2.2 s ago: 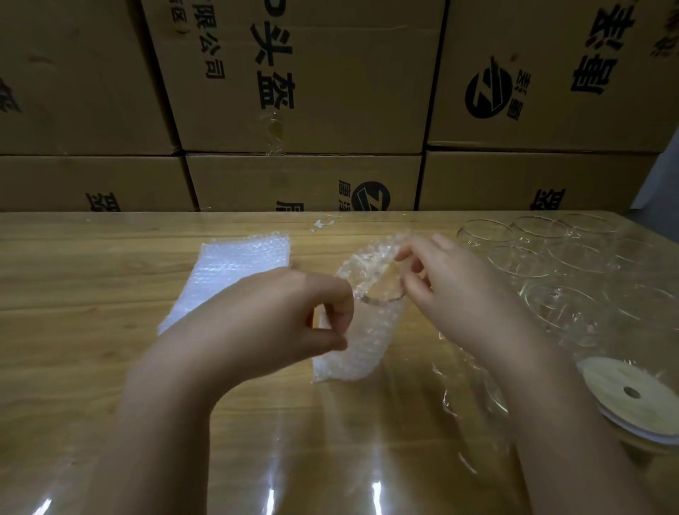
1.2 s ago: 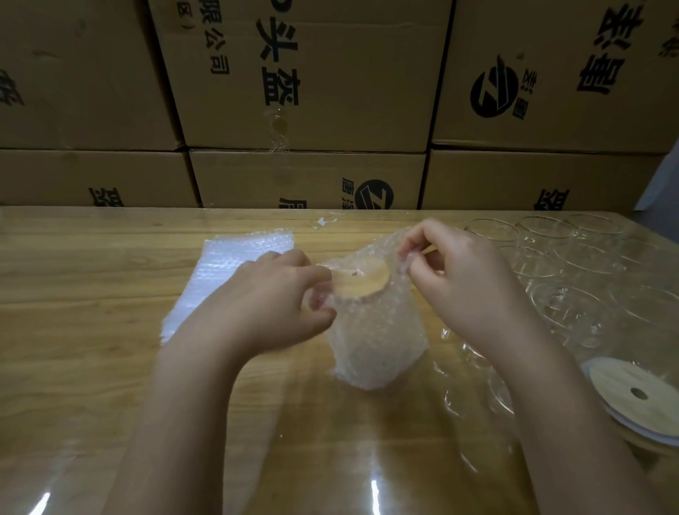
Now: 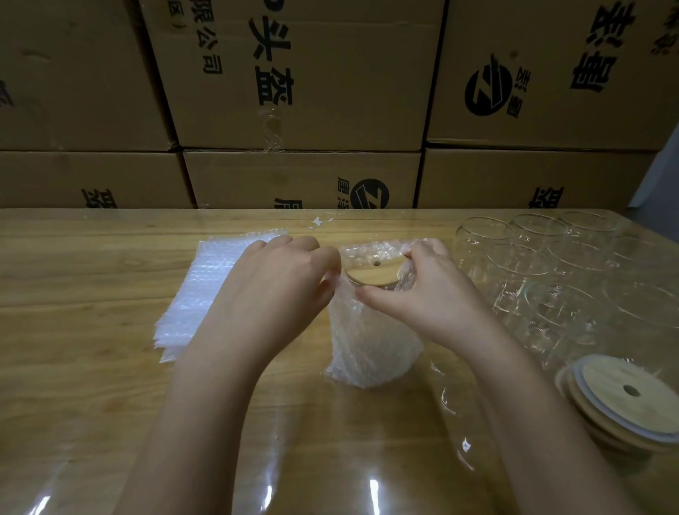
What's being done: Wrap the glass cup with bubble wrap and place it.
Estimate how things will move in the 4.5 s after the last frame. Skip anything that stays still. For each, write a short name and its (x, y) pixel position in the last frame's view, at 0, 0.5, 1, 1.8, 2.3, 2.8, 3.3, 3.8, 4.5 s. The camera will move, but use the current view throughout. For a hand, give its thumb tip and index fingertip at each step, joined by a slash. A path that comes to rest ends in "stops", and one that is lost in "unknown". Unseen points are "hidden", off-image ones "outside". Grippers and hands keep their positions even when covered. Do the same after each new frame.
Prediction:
bubble wrap pouch: (371, 321) (375, 317) (378, 311) (350, 315) (347, 318) (345, 316) (359, 309) (318, 273) (306, 241)
glass cup with wooden lid: (375, 319) (376, 320) (380, 317) (350, 323) (346, 327) (345, 328) (356, 322) (317, 282) (306, 252)
left hand: (336, 264)/(336, 263) (345, 256)/(330, 250) (343, 260)/(331, 261) (301, 236)/(308, 239) (308, 265)/(305, 270) (289, 257)/(287, 248) (371, 354)/(356, 256) (342, 284)/(312, 243) (329, 248)/(287, 209)
right hand: (352, 286)/(389, 257) (388, 253)/(406, 236) (446, 263)/(422, 265) (415, 250)/(404, 256) (408, 250)/(401, 259) (412, 248)/(408, 248) (406, 236)/(409, 230) (382, 306)/(378, 299) (384, 314)/(374, 309)

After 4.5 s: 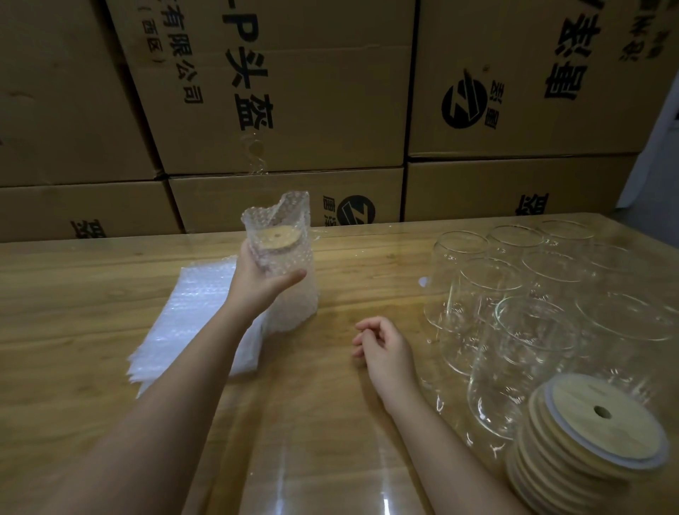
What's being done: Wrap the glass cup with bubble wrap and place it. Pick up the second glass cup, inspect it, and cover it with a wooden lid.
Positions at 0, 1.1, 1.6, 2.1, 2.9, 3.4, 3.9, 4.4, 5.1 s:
clear glass cup: (518, 366) (518, 366) (441, 336) (373, 308) (351, 309) (327, 306) (353, 320) (348, 326) (324, 335)
left hand: (307, 270)/(264, 232) (494, 380)/(524, 316) unknown
right hand: (366, 334)/(355, 330) (360, 336)/(352, 338) (362, 338)/(354, 334) (358, 338)/(348, 335) (390, 304)/(372, 310) (364, 321)/(340, 324) (360, 314)/(381, 283) (371, 306)/(355, 292) (321, 332)/(349, 291)

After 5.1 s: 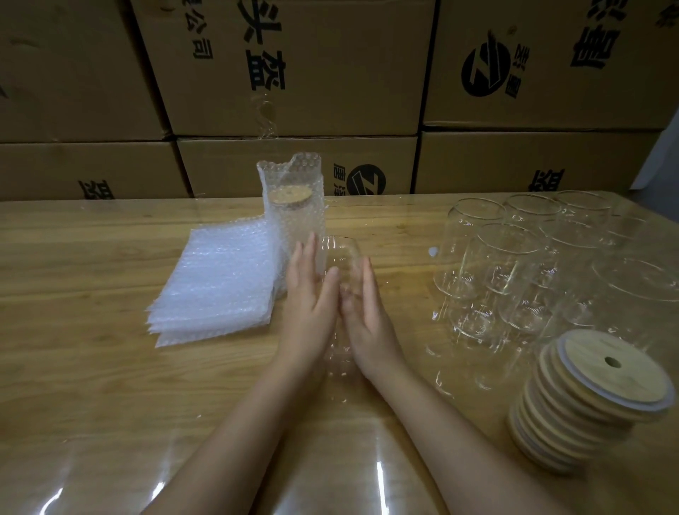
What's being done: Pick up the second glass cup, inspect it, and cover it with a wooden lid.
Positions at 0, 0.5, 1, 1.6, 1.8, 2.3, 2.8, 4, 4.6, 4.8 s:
clear glass cup: (339, 292) (316, 286) (354, 291) (370, 276) (362, 271) (365, 269) (353, 254) (335, 271) (338, 279) (342, 290)
left hand: (337, 268)/(319, 228) (306, 270)/(302, 250) (351, 276)/(331, 240) (389, 315)/(331, 236) (387, 304)/(322, 231) (390, 318)/(336, 249) (358, 295)/(320, 264) (284, 271)/(308, 278) (280, 274)/(322, 287) (287, 270)/(333, 287)
right hand: (338, 288)/(364, 252) (311, 310)/(304, 270) (358, 252)/(364, 220) (384, 254)/(349, 256) (371, 267)/(341, 270) (366, 284)/(358, 278) (378, 271)/(361, 261) (357, 236)/(366, 214) (350, 240)/(348, 220) (330, 275)/(325, 260)

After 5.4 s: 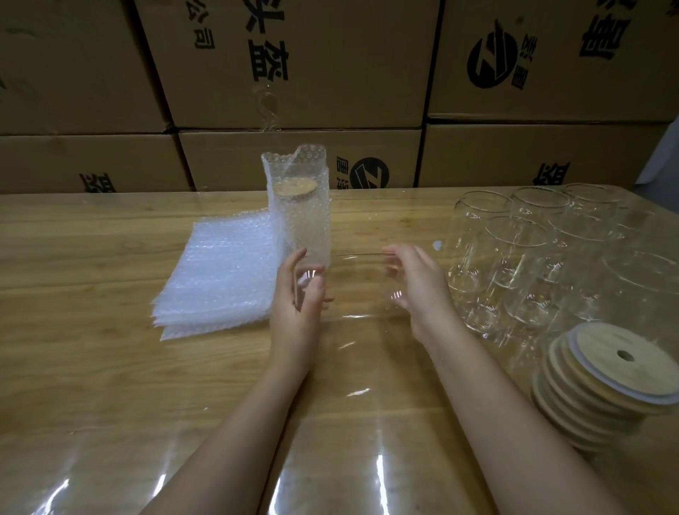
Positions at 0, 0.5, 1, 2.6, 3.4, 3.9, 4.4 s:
clear glass cup: (352, 285) (355, 273) (370, 274) (364, 284) hidden hidden (361, 294)
round wooden lid with hole: (625, 357) (625, 357) (625, 357) (625, 357) (625, 357) (488, 278) (378, 214)
left hand: (317, 274)/(307, 246) (366, 239)/(361, 212) (342, 236)/(361, 215) (376, 292)/(355, 255) unknown
right hand: (388, 247)/(381, 249) (375, 266)/(325, 287) (394, 269)/(358, 281) (368, 259)/(385, 235) unknown

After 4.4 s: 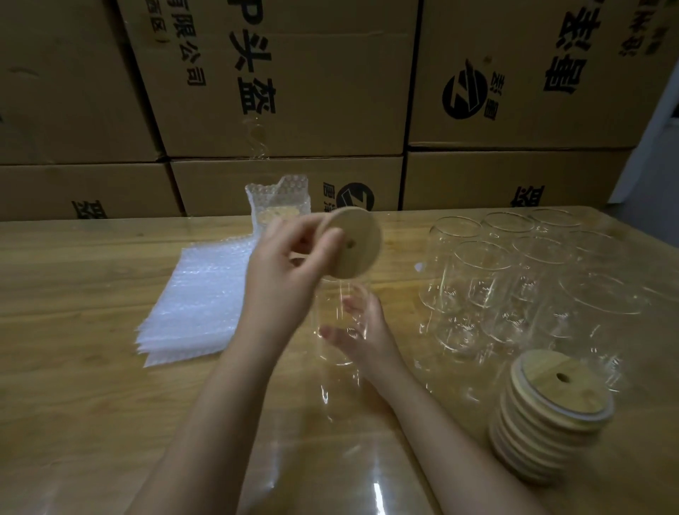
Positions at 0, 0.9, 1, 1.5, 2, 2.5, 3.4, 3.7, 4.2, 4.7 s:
round wooden lid with hole: (349, 243) (338, 256) (340, 257) (341, 262) (338, 259) (334, 262) (340, 262) stops
left hand: (340, 232)/(346, 220) (341, 265)/(345, 246) (342, 267)/(346, 249) (343, 267)/(344, 256) (362, 270)/(324, 238) (344, 272)/(341, 255) (298, 274)/(336, 274) (303, 293)/(339, 298) (230, 328)/(222, 297) (218, 316)/(222, 312)
right hand: (315, 331)/(344, 284) (318, 333)/(345, 283) (319, 332)/(346, 283) (317, 332)/(345, 284) (316, 331)/(345, 278) (315, 331)/(346, 283) (325, 324)/(345, 285) (362, 294)/(351, 281) (370, 295)/(347, 293) (373, 294)/(346, 297)

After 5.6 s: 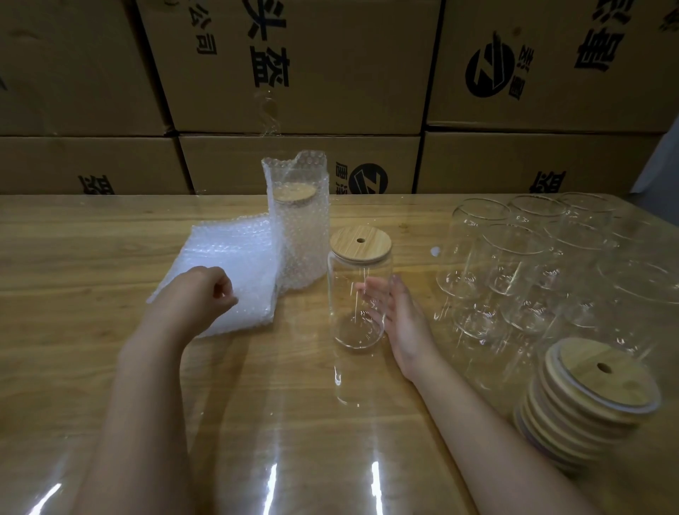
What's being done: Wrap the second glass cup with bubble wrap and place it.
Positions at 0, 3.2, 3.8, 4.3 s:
bubble wrap pouch: (225, 268) (275, 263) (336, 266) (344, 252)
left hand: (232, 296)/(225, 298) (192, 213)/(223, 242) (364, 231)/(349, 241) (333, 233)/(330, 228)
right hand: (392, 276)/(363, 279) (394, 221)/(386, 201) (344, 223)/(345, 214) (355, 229)/(361, 210)

